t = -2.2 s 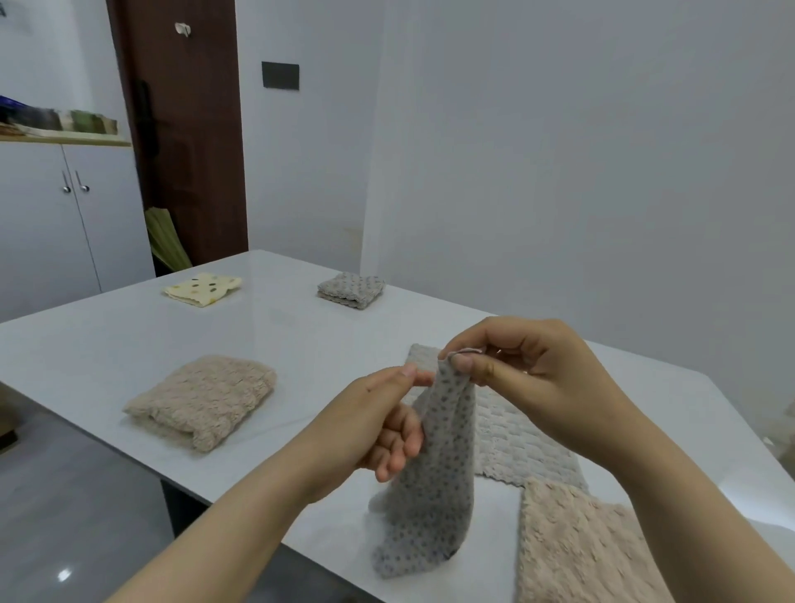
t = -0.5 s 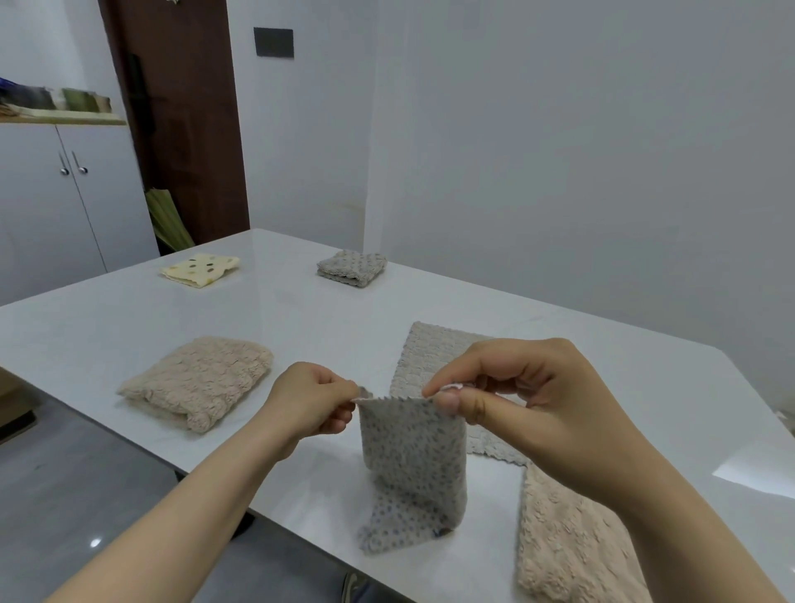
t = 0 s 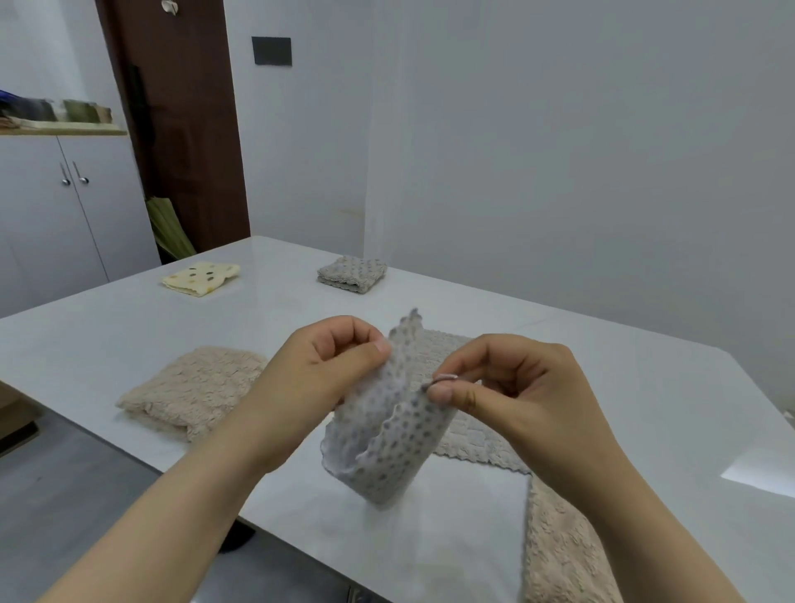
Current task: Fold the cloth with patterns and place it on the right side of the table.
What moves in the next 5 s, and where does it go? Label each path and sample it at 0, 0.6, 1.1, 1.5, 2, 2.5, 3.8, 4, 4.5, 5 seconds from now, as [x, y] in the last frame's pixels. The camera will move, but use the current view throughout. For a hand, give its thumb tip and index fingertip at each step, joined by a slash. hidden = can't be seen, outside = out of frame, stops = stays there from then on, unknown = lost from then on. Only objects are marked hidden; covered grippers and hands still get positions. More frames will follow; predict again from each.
gray dotted cloth with strawberry patch: [388, 429] [400, 442] [405, 445] [411, 444] [403, 444] [397, 449] [371, 379] [371, 384] [386, 403] [388, 419]
left hand: [390, 343]/[394, 362] [404, 355]/[404, 368] [434, 392]/[411, 348] [430, 379]/[404, 357] [413, 357]/[390, 364] [411, 357]/[394, 338] [354, 274]/[358, 281] [352, 270]/[358, 277] [311, 285]/[319, 299] [298, 309]/[304, 321]
right hand: [424, 393]/[435, 391] [443, 355]/[441, 349] [437, 339]/[454, 340] [445, 324]/[462, 331] [440, 329]/[454, 329] [438, 339]/[454, 325] [440, 427]/[433, 437] [448, 429]/[437, 436] [484, 421]/[485, 438] [487, 438]/[498, 452]

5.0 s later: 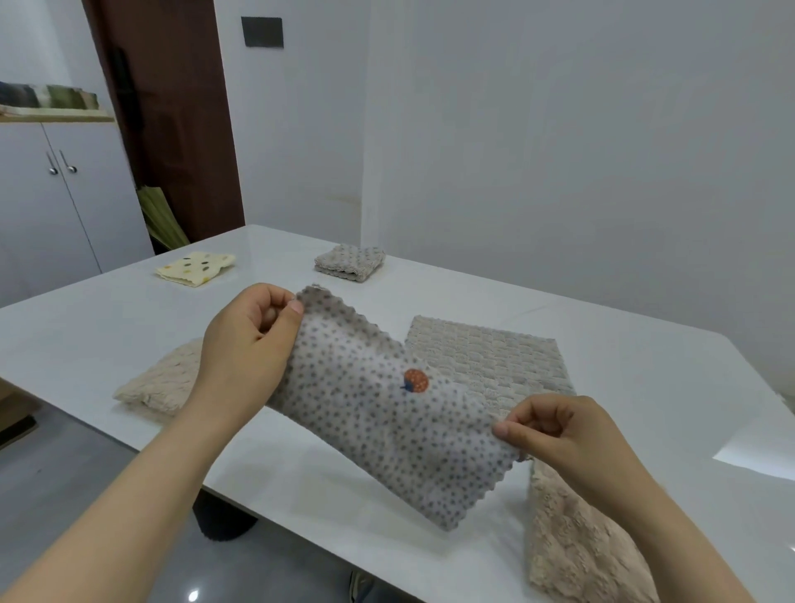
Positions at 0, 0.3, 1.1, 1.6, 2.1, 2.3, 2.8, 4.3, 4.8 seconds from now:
gray dotted cloth with strawberry patch: [391, 408] [390, 408] [386, 393] [369, 333] [380, 331] [409, 359] [419, 428] [375, 463] [365, 459]
left hand: [297, 297]/[304, 309] [295, 307]/[301, 320] [308, 285]/[307, 307] [376, 212]/[368, 235] [336, 189]/[337, 212] [311, 239]/[313, 260] [315, 351]/[313, 376] [368, 413]/[376, 405] [358, 429]/[361, 408]
right hand: [492, 425]/[503, 439] [492, 427]/[513, 455] [496, 410]/[495, 434] [434, 430]/[433, 398] [464, 394]/[466, 413] [514, 364]/[497, 375] [509, 372]/[535, 413] [383, 413]/[387, 381] [367, 410]/[376, 379]

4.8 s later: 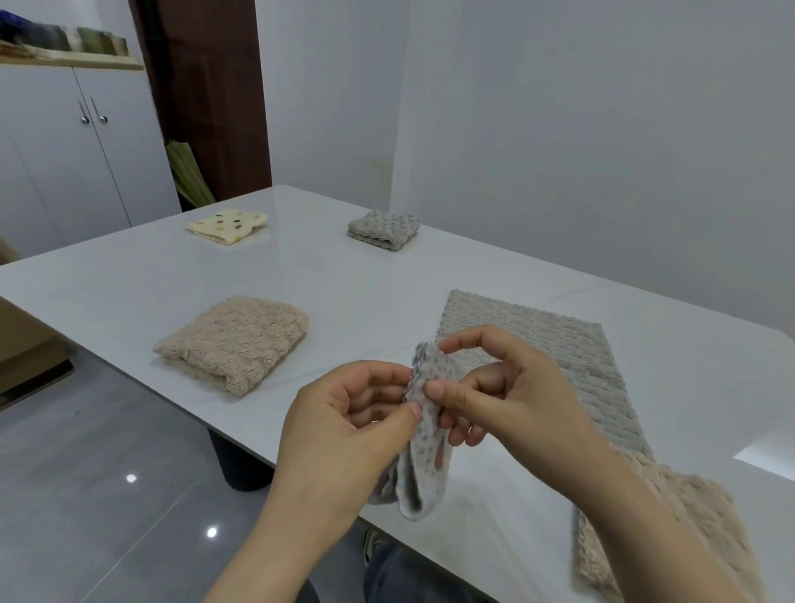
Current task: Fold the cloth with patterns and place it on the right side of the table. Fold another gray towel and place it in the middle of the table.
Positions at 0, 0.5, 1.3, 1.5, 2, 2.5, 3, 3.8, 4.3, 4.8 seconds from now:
gray dotted cloth with strawberry patch: [425, 438] [427, 406] [495, 423] [549, 416] [695, 431] [774, 435] [783, 435] [793, 449] outside outside
left hand: [416, 405]/[422, 383] [395, 380]/[403, 354] [449, 370]/[453, 375] [507, 365]/[496, 353] [673, 394]/[676, 385] [786, 432]/[751, 389] outside/[760, 396] [790, 452]/[769, 409] [696, 404]/[701, 390] [564, 385]/[567, 371]
right hand: [429, 386]/[437, 354] [489, 362]/[431, 380] [558, 370]/[541, 409] [625, 376]/[600, 411] [774, 410]/[751, 416] outside outside outside [771, 422]/[767, 405] [639, 394]/[631, 382]

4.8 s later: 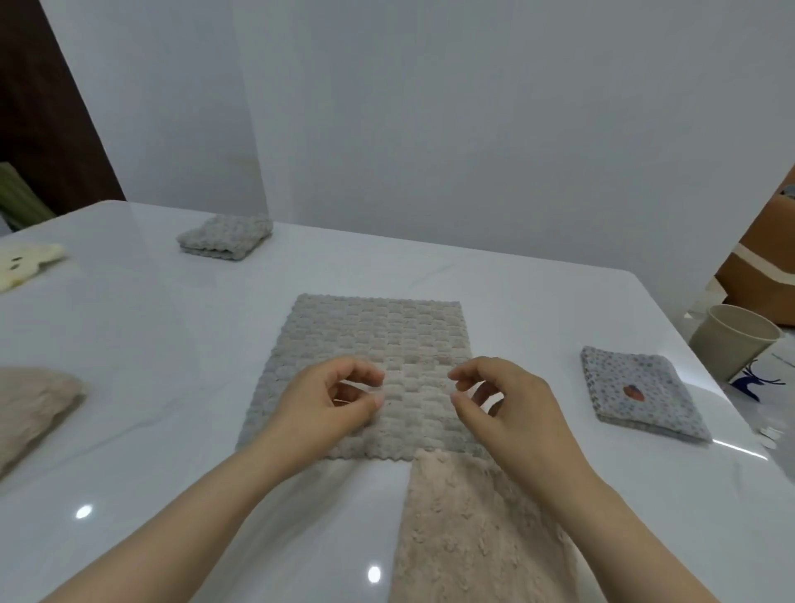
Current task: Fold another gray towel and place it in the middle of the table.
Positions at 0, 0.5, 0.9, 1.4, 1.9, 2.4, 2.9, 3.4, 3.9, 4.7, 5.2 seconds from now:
gray textured towel: [379, 358] [379, 358] [364, 370] [359, 368] [354, 348] [305, 334] [293, 398] [241, 437] [196, 466] [196, 479] [197, 485]
left hand: [380, 398]/[383, 380] [301, 448]/[306, 417] [295, 442]/[308, 432] [289, 430]/[303, 425] [240, 355]/[241, 367] [87, 186]/[91, 209] [91, 236]/[132, 249] [117, 327]/[115, 319] [79, 362]/[90, 358] [84, 375]/[74, 374] [99, 381]/[57, 387]
right hand: [455, 392]/[446, 380] [376, 442]/[366, 418] [360, 458]/[346, 433] [407, 410]/[396, 410] [430, 333]/[433, 355] [382, 173]/[429, 219] [359, 215]/[343, 221] [251, 314]/[223, 310] [110, 376]/[136, 383] [95, 371]/[101, 387] [114, 370]/[116, 384]

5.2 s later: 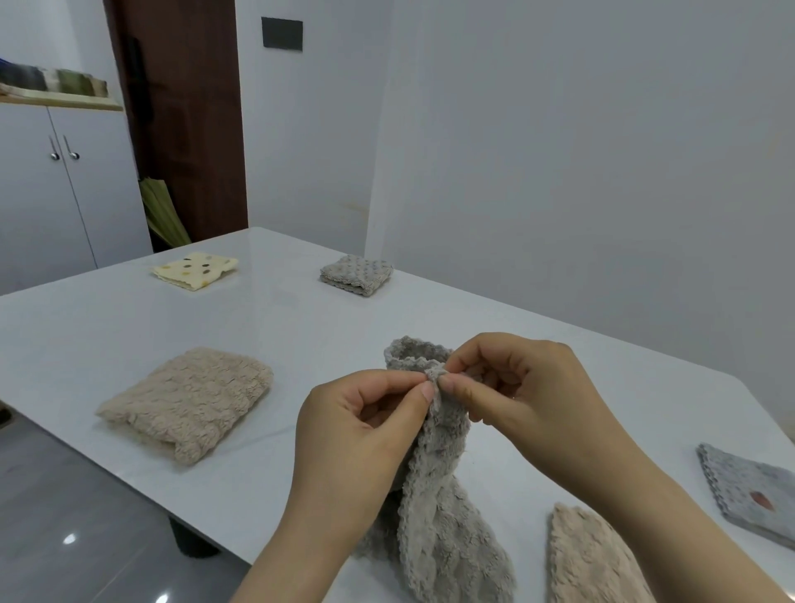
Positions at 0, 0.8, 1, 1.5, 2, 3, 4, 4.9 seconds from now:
gray textured towel: [435, 479] [416, 463] [415, 448] [404, 399] [391, 386] [462, 443] [480, 440] [454, 426]
left hand: [436, 385]/[451, 385] [377, 337]/[388, 344] [366, 311]/[379, 318] [344, 240]/[360, 249] [356, 223]/[367, 226] [432, 380]/[427, 373] [386, 472]/[375, 485] [300, 434]/[307, 420]
right hand: [442, 379]/[448, 390] [488, 371]/[497, 376] [503, 346]/[502, 354] [512, 299]/[517, 303] [504, 323]/[521, 327] [473, 343]/[473, 353] [520, 322]/[519, 334] [559, 322]/[559, 341]

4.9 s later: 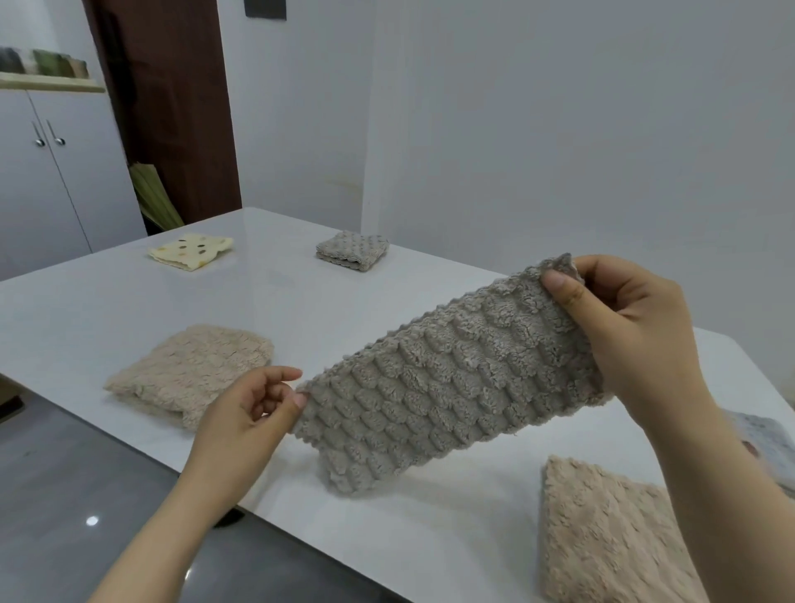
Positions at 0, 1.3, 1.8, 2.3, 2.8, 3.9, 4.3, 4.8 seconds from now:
gray textured towel: [447, 379] [458, 435] [444, 412] [439, 394] [418, 400] [395, 448] stops
left hand: [300, 396]/[306, 382] [346, 467]/[328, 456] [304, 400]/[314, 395] [290, 368]/[296, 382] [305, 340]/[300, 355] [396, 399]/[401, 385] [395, 395]/[401, 390] [381, 383]/[387, 383]
right hand: [546, 273]/[546, 292] [543, 343]/[541, 360] [549, 328]/[546, 344] [555, 324]/[557, 347] [538, 344]/[544, 365] [436, 403]/[424, 351] [413, 402]/[419, 374] [411, 391]/[428, 391]

